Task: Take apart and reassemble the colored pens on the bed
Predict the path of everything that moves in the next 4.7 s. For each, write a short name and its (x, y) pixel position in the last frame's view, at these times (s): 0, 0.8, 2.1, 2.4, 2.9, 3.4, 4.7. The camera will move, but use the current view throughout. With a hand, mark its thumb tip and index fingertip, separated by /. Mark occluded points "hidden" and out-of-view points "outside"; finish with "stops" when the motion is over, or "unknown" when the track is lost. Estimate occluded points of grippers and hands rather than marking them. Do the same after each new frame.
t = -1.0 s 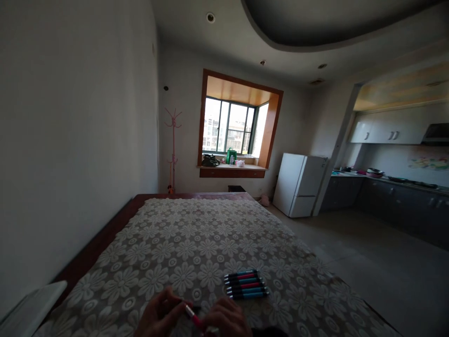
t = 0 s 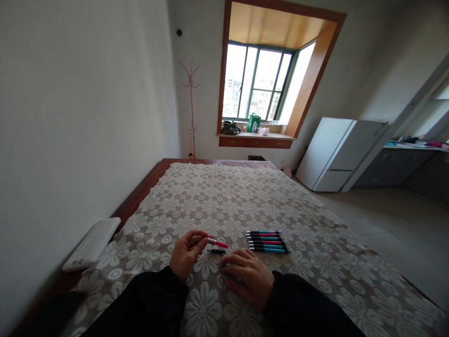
red pen barrel: (217, 243) (216, 249) (218, 258) (218, 259) (208, 249) (210, 252) (216, 261)
thin ink refill: hidden hidden (247, 246) (249, 248) (232, 255) (238, 258) (248, 249)
light blue pen with black grip: (272, 251) (272, 251) (272, 251) (272, 251) (272, 251) (272, 251) (287, 265)
left hand: (209, 237)/(206, 237) (212, 246)/(205, 243) (219, 261)/(224, 255) (219, 266)/(224, 263) (207, 251)/(213, 251) (210, 256)/(218, 254) (220, 268)/(226, 261)
right hand: (227, 285)/(221, 275) (236, 261)/(233, 263) (247, 249)/(243, 238) (246, 253)/(246, 250) (241, 260)/(235, 261) (239, 263)/(236, 258) (249, 251)/(250, 248)

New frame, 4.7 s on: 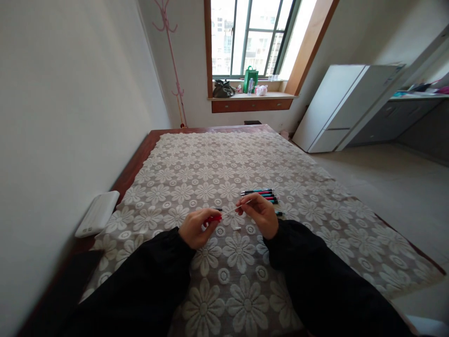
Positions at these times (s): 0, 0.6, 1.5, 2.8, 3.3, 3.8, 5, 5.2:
black pen grip section: (218, 210) (218, 210) (218, 210) (219, 224) (232, 211) (231, 216) (224, 224) (224, 224)
thin ink refill: (241, 206) (229, 221) hidden hidden hidden hidden hidden hidden
left hand: (217, 223)/(222, 217) (220, 225)/(224, 220) (210, 214)/(213, 216) (213, 217)/(214, 220) (214, 217)/(216, 218) (217, 220)/(218, 221) (221, 226)/(220, 222) (221, 226)/(220, 223)
right hand: (242, 207)/(244, 205) (228, 222)/(232, 224) (222, 233)/(218, 217) (224, 227)/(226, 227) (235, 211)/(233, 209) (233, 219)/(233, 215) (225, 227)/(227, 225) (224, 227)/(232, 228)

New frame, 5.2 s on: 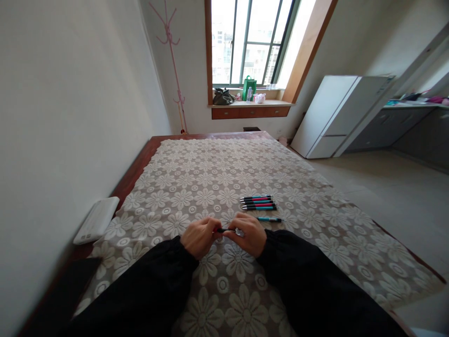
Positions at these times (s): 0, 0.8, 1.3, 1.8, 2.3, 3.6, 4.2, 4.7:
black pen grip section: (223, 230) (232, 214) (230, 221) (231, 217) hidden (232, 217) (233, 219) (230, 224)
left hand: (220, 232)/(219, 229) (212, 222)/(213, 224) (215, 225)/(215, 227) stops
right hand: (223, 233)/(231, 234) (235, 214)/(236, 213) (231, 223)/(231, 223) (230, 220)/(231, 221) (230, 223)/(229, 224) (235, 217)/(234, 217) (235, 220)/(233, 220) (233, 223)/(231, 223)

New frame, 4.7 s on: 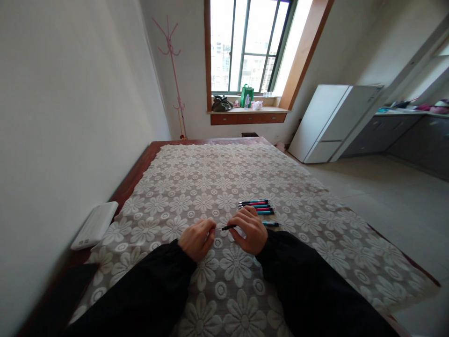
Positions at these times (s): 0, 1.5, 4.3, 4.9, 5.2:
black pen grip section: (229, 227) (223, 229) hidden (216, 218) (219, 221)
right hand: (232, 227)/(229, 227) (224, 232)/(223, 229) (232, 221)/(232, 222) (231, 238)/(232, 237) (234, 223)/(230, 224)

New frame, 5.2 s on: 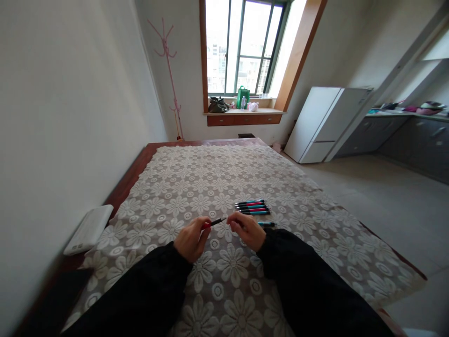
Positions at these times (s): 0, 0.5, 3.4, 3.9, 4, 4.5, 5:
black pen grip section: (216, 222) (221, 225) hidden hidden hidden (223, 231) (229, 225)
right hand: (230, 223)/(227, 225) (227, 229)/(225, 224) (213, 239)/(222, 235) (214, 242)/(224, 237) (215, 242)/(223, 236) (222, 236)/(227, 235) (229, 227)/(226, 229)

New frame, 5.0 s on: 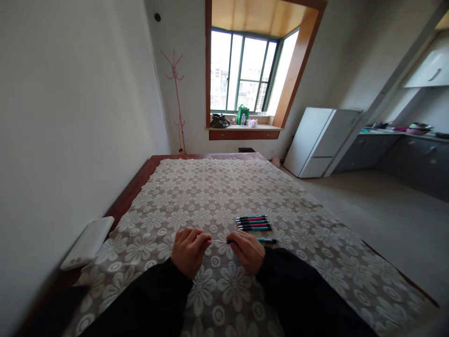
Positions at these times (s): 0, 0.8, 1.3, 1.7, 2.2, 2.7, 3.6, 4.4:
red pen barrel: (208, 241) (196, 235) (208, 265) (212, 272) (211, 272) (215, 277) (208, 262) (211, 260)
black pen grip section: (230, 242) (239, 237) (235, 247) (231, 259) (231, 255) (234, 253) (233, 247) (235, 244)
thin ink refill: hidden hidden hidden hidden hidden (234, 271) (225, 251) (224, 251)
left hand: (209, 239)/(210, 240) (201, 236)/(201, 232) (222, 257)/(218, 253) (225, 262)/(223, 259) (225, 264)/(220, 260) (229, 280)/(230, 270) (221, 252)/(221, 254) (219, 253)/(220, 253)
right hand: (230, 243)/(227, 245) (231, 241)/(237, 243) (233, 243)/(232, 243) (224, 249)/(221, 248) (225, 246)/(222, 245) (229, 243)/(227, 242) (221, 250)/(223, 248) (223, 248)/(228, 251)

